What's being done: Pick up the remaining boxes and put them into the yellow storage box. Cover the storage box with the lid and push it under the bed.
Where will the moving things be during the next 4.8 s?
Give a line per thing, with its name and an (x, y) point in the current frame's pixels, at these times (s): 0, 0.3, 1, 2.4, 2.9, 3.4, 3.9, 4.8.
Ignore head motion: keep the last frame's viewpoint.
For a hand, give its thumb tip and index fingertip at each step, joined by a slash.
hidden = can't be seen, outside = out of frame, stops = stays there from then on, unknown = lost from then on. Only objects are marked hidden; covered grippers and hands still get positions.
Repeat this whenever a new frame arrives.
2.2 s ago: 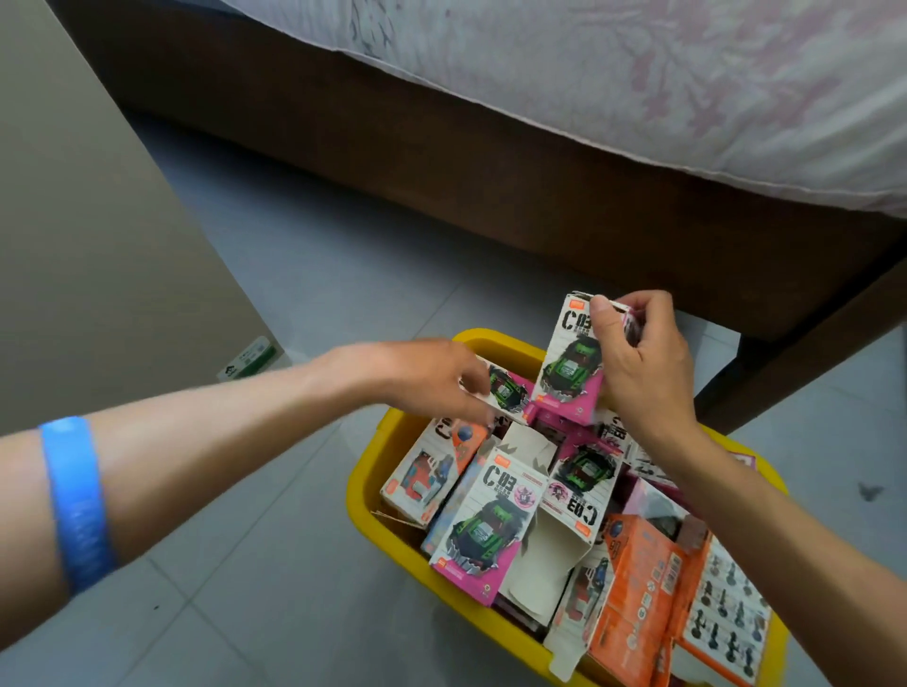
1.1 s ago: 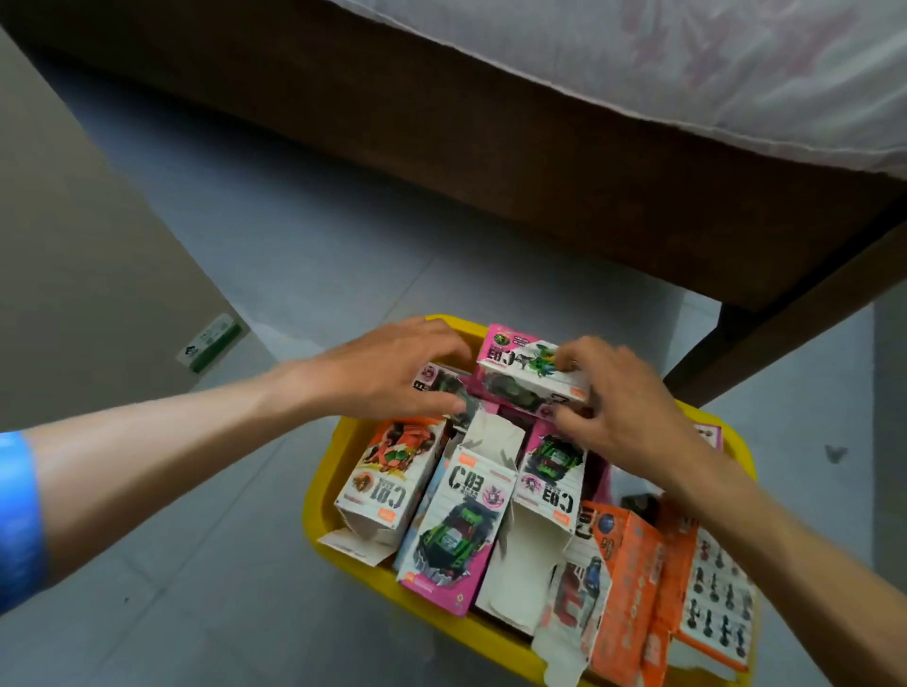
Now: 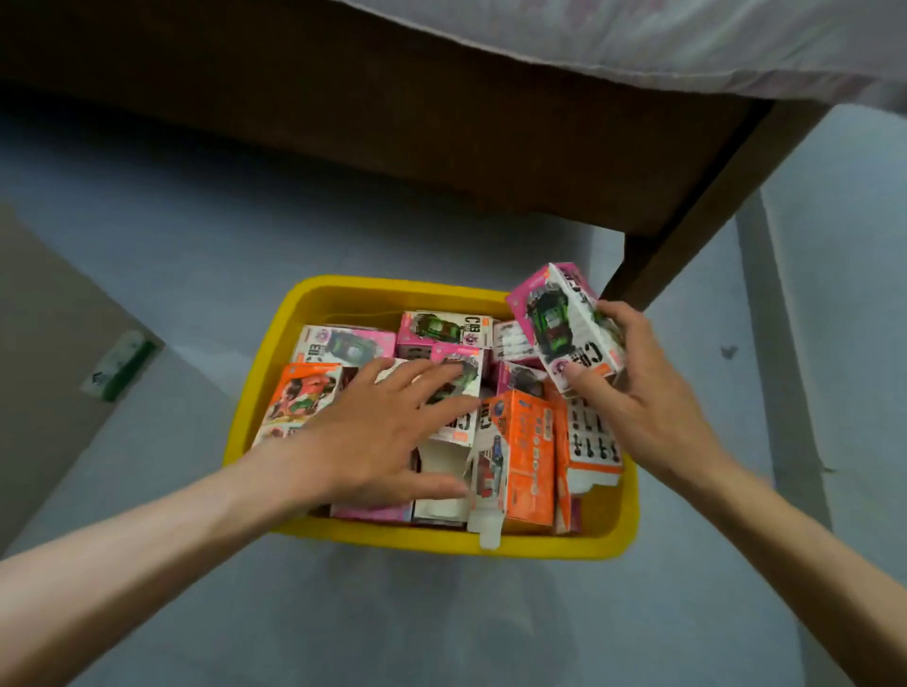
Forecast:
pink and white toy car box: (565, 324) (491, 291) (382, 303) (359, 283) hidden hidden hidden hidden
white lid with yellow handle: hidden hidden hidden outside (468, 410) (479, 409) (450, 388) (443, 377)
left hand: (474, 473)/(486, 391) (446, 438)/(439, 409) (417, 354)/(407, 286) outside (318, 371)/(290, 322) (314, 377)/(286, 332) (312, 370)/(283, 328) (272, 343)/(209, 319)
right hand: (560, 365)/(589, 309) (493, 342)/(504, 266) (473, 321)/(482, 279) (676, 189)/(696, 136) (528, 578)/(542, 514) (401, 406)/(393, 324) (372, 398)/(371, 324) (329, 377)/(315, 323)

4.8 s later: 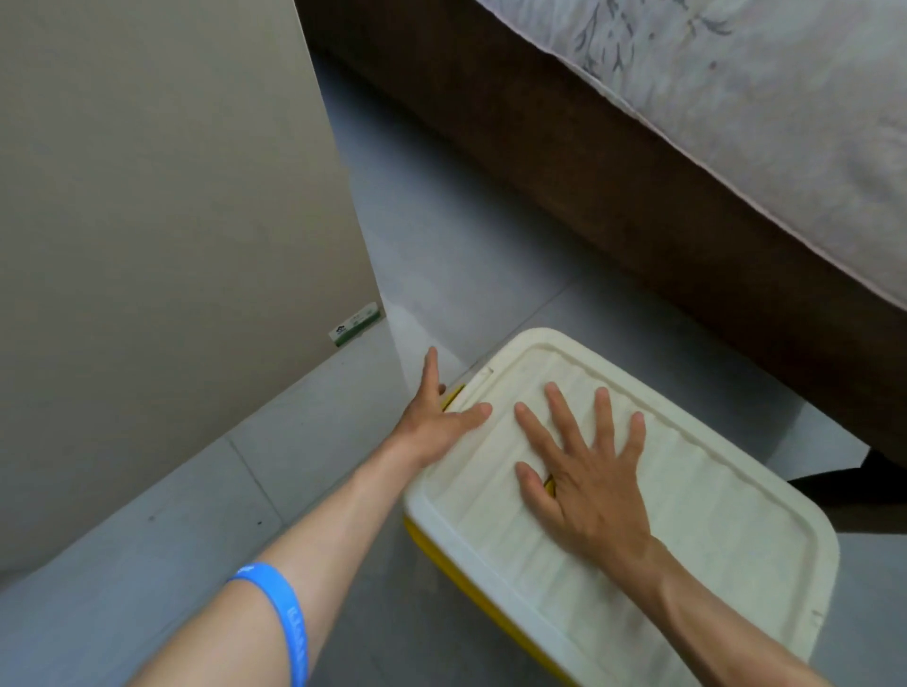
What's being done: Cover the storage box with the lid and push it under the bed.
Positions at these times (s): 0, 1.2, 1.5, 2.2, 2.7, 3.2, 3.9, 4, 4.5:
white lid with yellow handle: (616, 517) (620, 531) (620, 522) (623, 528) (624, 524) (618, 523) (616, 520) (615, 520) (619, 549)
left hand: (486, 402)/(445, 350) (482, 391)/(489, 405) (472, 393)/(484, 401) (486, 385)/(491, 406) (487, 395)/(480, 418) (487, 407)/(484, 417) (472, 407)/(461, 406) (466, 403)/(456, 398) (611, 511)/(559, 424)
right hand: (521, 461)/(525, 402) (528, 475)/(529, 418) (531, 473)/(532, 415) (533, 477)/(532, 420) (528, 468)/(527, 414) (511, 404)/(505, 360) (499, 403)/(501, 366) (498, 404)/(501, 368) (534, 399)/(514, 371)

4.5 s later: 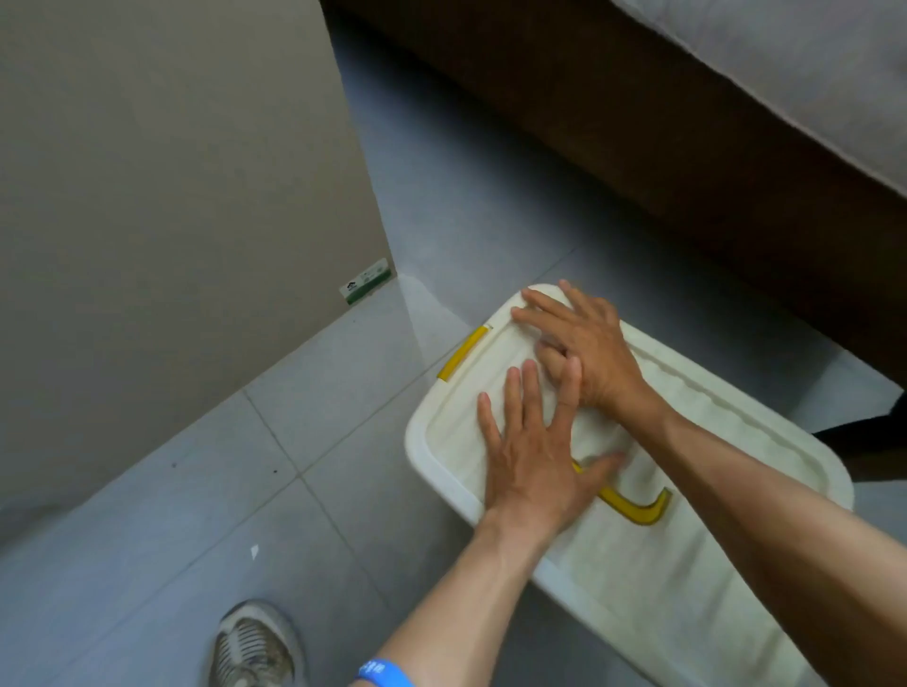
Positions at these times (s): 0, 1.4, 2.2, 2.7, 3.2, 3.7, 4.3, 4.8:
white lid with yellow handle: (626, 484) (616, 474) (615, 472) (613, 470) (605, 464) (620, 435) (659, 414) (706, 349)
left hand: (619, 447)/(567, 361) (717, 612)/(761, 471) (713, 604)/(761, 479) (715, 603)/(761, 478) (710, 597)/(757, 475) (729, 563)/(768, 443) (500, 440)/(576, 383) (600, 351)/(632, 328)
right hand: (543, 341)/(523, 315) (820, 579)/(778, 601) (774, 576)/(772, 585) (782, 569)/(783, 609) (800, 550)/(785, 568) (821, 510)/(804, 530) (596, 556)/(637, 473) (689, 463)/(717, 409)

